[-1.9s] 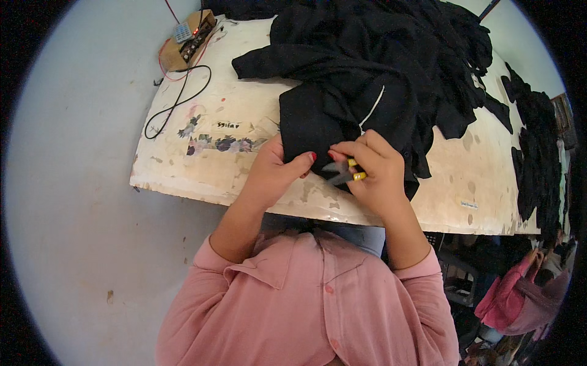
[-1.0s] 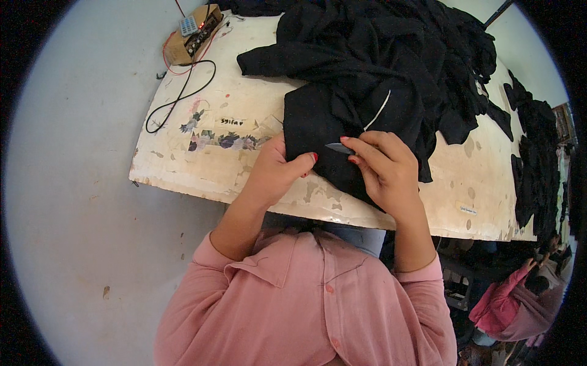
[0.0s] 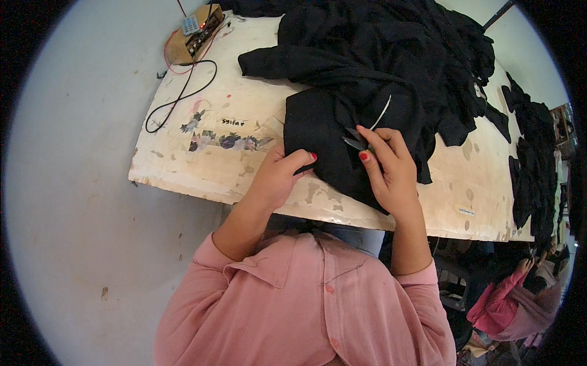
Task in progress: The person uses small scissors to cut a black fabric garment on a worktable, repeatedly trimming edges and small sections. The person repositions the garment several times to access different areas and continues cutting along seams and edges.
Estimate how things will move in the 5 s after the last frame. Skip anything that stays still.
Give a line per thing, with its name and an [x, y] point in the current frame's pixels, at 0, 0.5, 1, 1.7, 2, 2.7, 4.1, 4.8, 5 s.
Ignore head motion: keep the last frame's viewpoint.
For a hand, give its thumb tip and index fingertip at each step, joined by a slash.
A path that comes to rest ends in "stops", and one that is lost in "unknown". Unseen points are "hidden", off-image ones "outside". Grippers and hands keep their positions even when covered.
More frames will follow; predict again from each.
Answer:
yellow-handled thread snips: [359, 142] [372, 164] [335, 194] [360, 221] [351, 173] [498, 108] [428, 94] [397, 121] [415, 117]
black buttoned shirt: [356, 121] [354, 123] [355, 124] [352, 124] [357, 119] [363, 107] [379, 118] [355, 145] [351, 145]
left hand: [310, 154]/[315, 145] [304, 149]/[316, 142] [312, 146]/[322, 135] [304, 149]/[306, 137] [305, 146]/[312, 138] [270, 77]/[287, 72] [261, 120]/[268, 112] [273, 137]/[277, 119] [264, 130]/[273, 116]
right hand: [362, 152]/[363, 129] [346, 171]/[361, 132] [341, 184]/[339, 157] [342, 191]/[347, 172] [346, 171]/[337, 152] [479, 96]/[491, 101] [394, 79]/[391, 83] [385, 120]/[390, 102] [396, 115]/[398, 93]

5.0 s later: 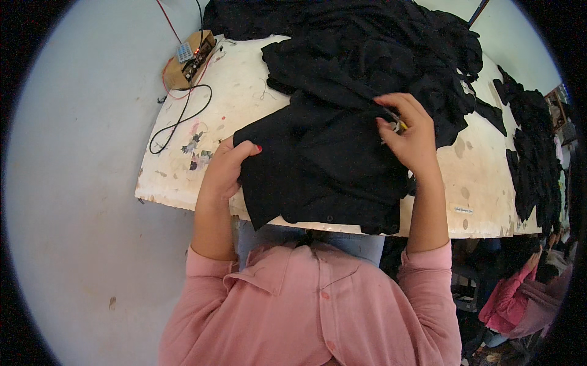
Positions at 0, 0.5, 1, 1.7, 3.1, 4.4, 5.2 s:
yellow-handled thread snips: [396, 122] [394, 141] [385, 201] [385, 115] [366, 180] [327, 166] [332, 185]
black buttoned shirt: [338, 156] [328, 153] [331, 153] [328, 165] [327, 149] [323, 147] [322, 152]
left hand: [255, 148]/[264, 134] [273, 153]/[266, 124] [277, 153]/[274, 124] [286, 169]/[280, 133] [303, 183]/[292, 133] [299, 182]/[287, 132] [295, 172]/[290, 131]
right hand: [378, 122]/[377, 101] [376, 143]/[377, 129] [367, 192]/[371, 181] [368, 118]/[377, 109] [347, 175]/[341, 156] [337, 176]/[332, 152] [337, 193]/[333, 167]

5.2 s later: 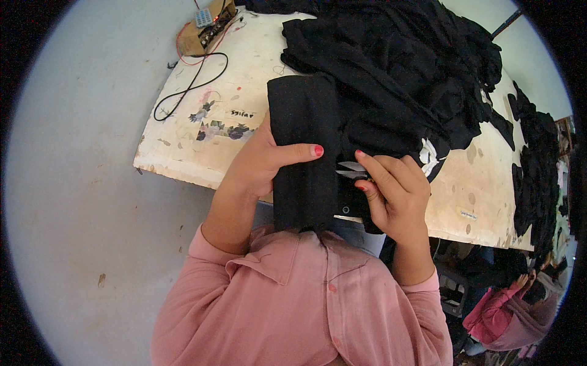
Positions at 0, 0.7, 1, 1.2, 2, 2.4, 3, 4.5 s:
yellow-handled thread snips: [356, 171] [351, 166] [348, 164] [350, 162] [349, 181] [427, 142] [414, 121] [378, 118]
black buttoned shirt: [349, 135] [351, 136] [349, 136] [348, 135] [354, 130] [346, 146] [343, 132] [324, 137]
left hand: [320, 153]/[315, 109] [322, 157]/[319, 108] [320, 155]/[322, 112] [318, 155]/[320, 112] [320, 162]/[307, 108] [285, 133]/[273, 95] [282, 52]/[279, 61] [234, 71]/[241, 60]
right hand: [359, 181]/[361, 153] [352, 176]/[355, 150] [354, 174]/[355, 150] [354, 170]/[358, 146] [345, 177]/[336, 161] [400, 140]/[404, 125] [393, 131]/[399, 122] [350, 127]/[354, 113]

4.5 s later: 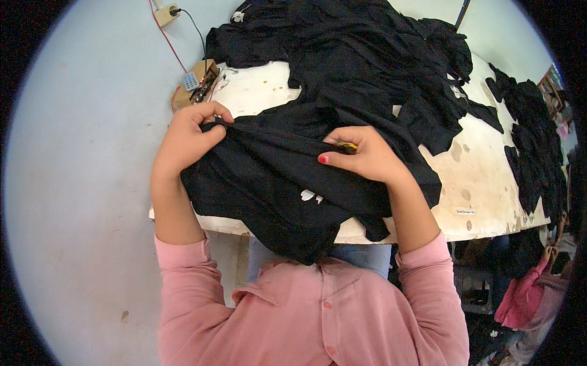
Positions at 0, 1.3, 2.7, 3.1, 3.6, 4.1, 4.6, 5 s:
yellow-handled thread snips: [346, 146] [413, 155] [448, 144] [355, 182] [369, 159] [363, 161] [355, 169] [355, 169]
black buttoned shirt: [303, 174] [320, 176] [315, 185] [302, 193] stops
left hand: [221, 131]/[225, 121] [310, 131]/[311, 129] [326, 162]/[325, 157] [328, 172]/[332, 165] [327, 172]/[330, 166] [324, 163]/[336, 164] stops
right hand: [322, 160]/[326, 147] [377, 168]/[380, 166] [428, 146]/[433, 133] [350, 169]/[342, 155] [350, 171]/[348, 151] [365, 171]/[365, 145] [359, 178]/[358, 152] [360, 178]/[359, 154]

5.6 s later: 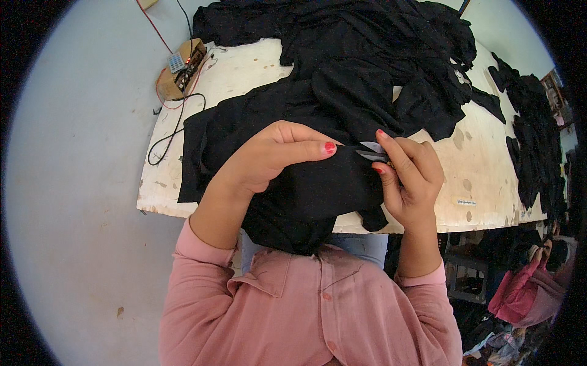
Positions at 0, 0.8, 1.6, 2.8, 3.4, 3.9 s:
yellow-handled thread snips: [376, 153] [362, 153] [375, 212] [407, 129] [405, 111] [369, 115]
black buttoned shirt: [298, 181] [297, 181] [299, 176] [306, 173] [307, 163] [285, 158]
left hand: [328, 150]/[339, 151] [333, 149]/[344, 151] [329, 127]/[337, 142] [325, 126]/[321, 101] [244, 95]/[250, 96] [248, 122]/[239, 110]
right hand: [374, 163]/[379, 134] [366, 163]/[368, 136] [352, 186]/[344, 171] [379, 128]/[378, 126] [372, 122]/[373, 82] [333, 133]/[335, 124]

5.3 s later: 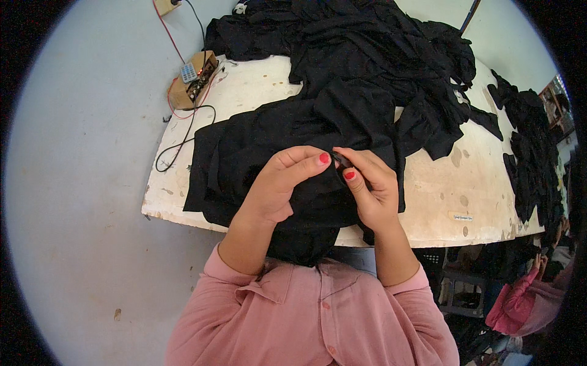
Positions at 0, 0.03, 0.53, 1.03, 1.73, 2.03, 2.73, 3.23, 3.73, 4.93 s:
yellow-handled thread snips: [342, 162] [343, 162] [392, 172] [447, 173] [429, 144] [336, 126] [366, 147] [351, 163] [349, 159] [392, 141]
black buttoned shirt: [307, 188] [307, 188] [300, 172] [309, 166] [309, 164] [297, 172] [305, 178] [310, 182] [310, 177] [310, 184]
left hand: [319, 157]/[329, 158] [318, 158]/[329, 159] [236, 110]/[242, 110] [189, 100]/[187, 96] [201, 94]/[215, 88] [253, 131]/[265, 129] [315, 153]/[315, 150] [324, 156]/[327, 156] [319, 149]/[325, 153] [330, 164]/[333, 162]
right hand: [344, 169]/[338, 147] [344, 169]/[338, 148] [366, 187]/[372, 182] [420, 184]/[424, 177] [397, 149]/[408, 147] [308, 135]/[300, 132] [347, 152]/[351, 126] [353, 172]/[357, 145] [354, 168]/[357, 144] [370, 144]/[361, 140]

